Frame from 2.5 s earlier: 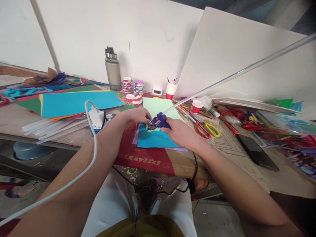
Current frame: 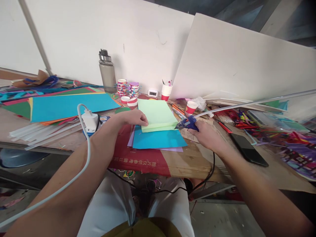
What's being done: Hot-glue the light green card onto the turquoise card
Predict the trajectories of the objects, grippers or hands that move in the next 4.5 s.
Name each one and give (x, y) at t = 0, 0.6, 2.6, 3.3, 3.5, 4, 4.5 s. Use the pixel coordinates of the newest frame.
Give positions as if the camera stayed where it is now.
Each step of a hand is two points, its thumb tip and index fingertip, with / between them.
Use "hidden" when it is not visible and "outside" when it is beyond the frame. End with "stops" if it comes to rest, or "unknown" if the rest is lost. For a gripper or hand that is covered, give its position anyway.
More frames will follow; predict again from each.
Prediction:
blue hot glue gun: (189, 124) (194, 123) (213, 119) (211, 124) stops
left hand: (147, 126)/(146, 127) (147, 126)/(146, 126) (150, 130)/(148, 128) (151, 132)/(160, 131) (151, 133)/(159, 132) (161, 121)/(160, 114) (161, 129)/(156, 117)
right hand: (190, 129)/(192, 129) (194, 129)/(197, 128) (211, 120)/(210, 124) (163, 131)/(163, 120) (168, 135)/(168, 124) (168, 114)/(167, 106) (157, 121)/(159, 115)

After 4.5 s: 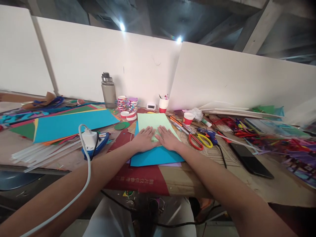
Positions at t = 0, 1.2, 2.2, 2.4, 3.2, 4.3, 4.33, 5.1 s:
light green card: (155, 128) (155, 128) (155, 128) (155, 128) (155, 129) (155, 95) (155, 97) (156, 115)
left hand: (160, 143)/(155, 130) (159, 139)/(153, 131) (163, 143)/(158, 131) (163, 142)/(159, 132) (152, 124)/(151, 126) (141, 106)/(141, 104) (141, 106)/(141, 104) (143, 110)/(142, 108)
right hand: (155, 135)/(158, 128) (159, 135)/(162, 128) (161, 136)/(162, 128) (161, 135)/(162, 126) (161, 145)/(157, 138) (176, 116)/(178, 107) (174, 117)/(175, 109) (176, 121)/(174, 119)

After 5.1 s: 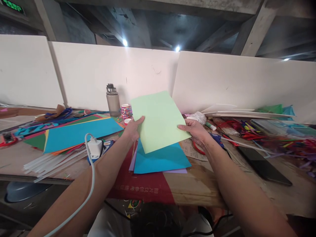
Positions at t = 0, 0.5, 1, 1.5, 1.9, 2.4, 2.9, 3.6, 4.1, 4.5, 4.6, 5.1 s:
blue hot glue gun: (216, 138) (216, 138) (216, 138) (216, 138) (216, 138) (216, 138) (216, 138) (216, 138) (216, 138) (216, 138) (212, 135) (216, 123)
light green card: (159, 121) (159, 118) (158, 130) (157, 135) (159, 140) (160, 140) (161, 144) (163, 138) (163, 137) stops
left hand: (146, 117)/(145, 115) (143, 115)/(142, 113) (148, 120)/(147, 119) (153, 131)/(151, 132) (155, 130)/(150, 135) (159, 144)/(158, 147) (160, 142)/(151, 145) (155, 146)/(153, 145) (155, 143)/(152, 144) (155, 145)/(154, 145) (155, 145)/(153, 145) (155, 139)/(153, 139)
right hand: (178, 127)/(177, 124) (184, 124)/(177, 119) (171, 133)/(177, 113) (168, 153)/(166, 149) (166, 154)/(172, 153) (166, 153)/(173, 150) (169, 152)/(171, 151) (179, 144)/(176, 141) (182, 129)/(182, 130) (211, 135)/(216, 135) (213, 141)/(214, 140) (210, 130)/(211, 128)

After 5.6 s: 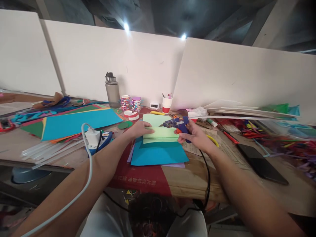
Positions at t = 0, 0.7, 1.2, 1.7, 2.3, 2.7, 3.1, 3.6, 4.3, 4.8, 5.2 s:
blue hot glue gun: (179, 124) (176, 135) (181, 137) (189, 137) (186, 138) (170, 139) (163, 142) (149, 140) (146, 139) (154, 142) (148, 141)
left hand: (155, 132)/(152, 133) (157, 137)/(154, 137) (156, 136)/(152, 136) (156, 135)/(152, 136) (156, 135)/(154, 135) (155, 136)/(153, 136) (153, 136)/(151, 138) (149, 134)/(146, 136) (148, 132)/(145, 135) stops
right hand: (179, 134)/(180, 125) (180, 141)/(179, 134) (189, 143)/(187, 137) (194, 141)/(196, 139) (192, 142)/(194, 139) (180, 144)/(181, 139) (176, 146)/(177, 139) (160, 144)/(162, 141) (159, 143)/(160, 139) (169, 143)/(171, 140) (160, 144)/(162, 140)

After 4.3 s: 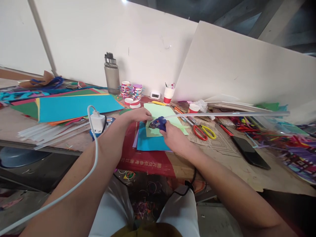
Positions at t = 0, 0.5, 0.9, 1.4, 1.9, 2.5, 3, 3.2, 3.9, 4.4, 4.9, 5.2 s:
blue hot glue gun: (159, 123) (170, 124) (162, 124) (160, 124) (159, 123) (163, 127) (161, 126) (160, 127) (183, 128) (183, 126) (182, 125) (192, 125)
left hand: (151, 120)/(147, 123) (152, 121)/(145, 121) (152, 121)/(146, 122) (151, 121)/(146, 122) (151, 121)/(146, 122) (152, 121)/(145, 121) (152, 121)/(146, 122) (152, 121)/(146, 121) (151, 121)/(145, 120) (153, 123)/(148, 123) (157, 125)/(151, 125) (156, 124)/(150, 124)
right hand: (162, 131)/(163, 128) (172, 132)/(174, 128) (164, 131)/(165, 128) (164, 132)/(164, 129) (162, 131)/(163, 128) (167, 134)/(167, 130) (164, 134)/(164, 129) (163, 135)/(163, 129) (185, 134)/(186, 131) (185, 132)/(186, 130) (184, 132)/(186, 129) (192, 131)/(195, 129)

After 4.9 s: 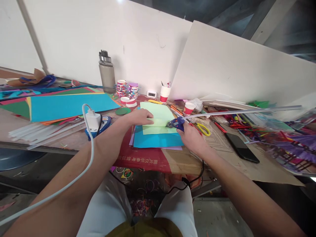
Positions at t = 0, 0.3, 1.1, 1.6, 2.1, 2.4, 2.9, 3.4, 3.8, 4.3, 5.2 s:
blue hot glue gun: (177, 123) (187, 123) (191, 123) (192, 123) (183, 124) (188, 124) (173, 122) (187, 123) (191, 125) (174, 124) (174, 124)
right hand: (179, 130)/(181, 127) (187, 128)/(190, 126) (190, 128)/(193, 126) (192, 129)/(194, 126) (185, 130)/(187, 128) (189, 129)/(191, 127) (175, 129)/(177, 126) (188, 129)/(189, 126) (191, 130)/(193, 128) (176, 130)/(177, 127) (175, 130)/(176, 127)

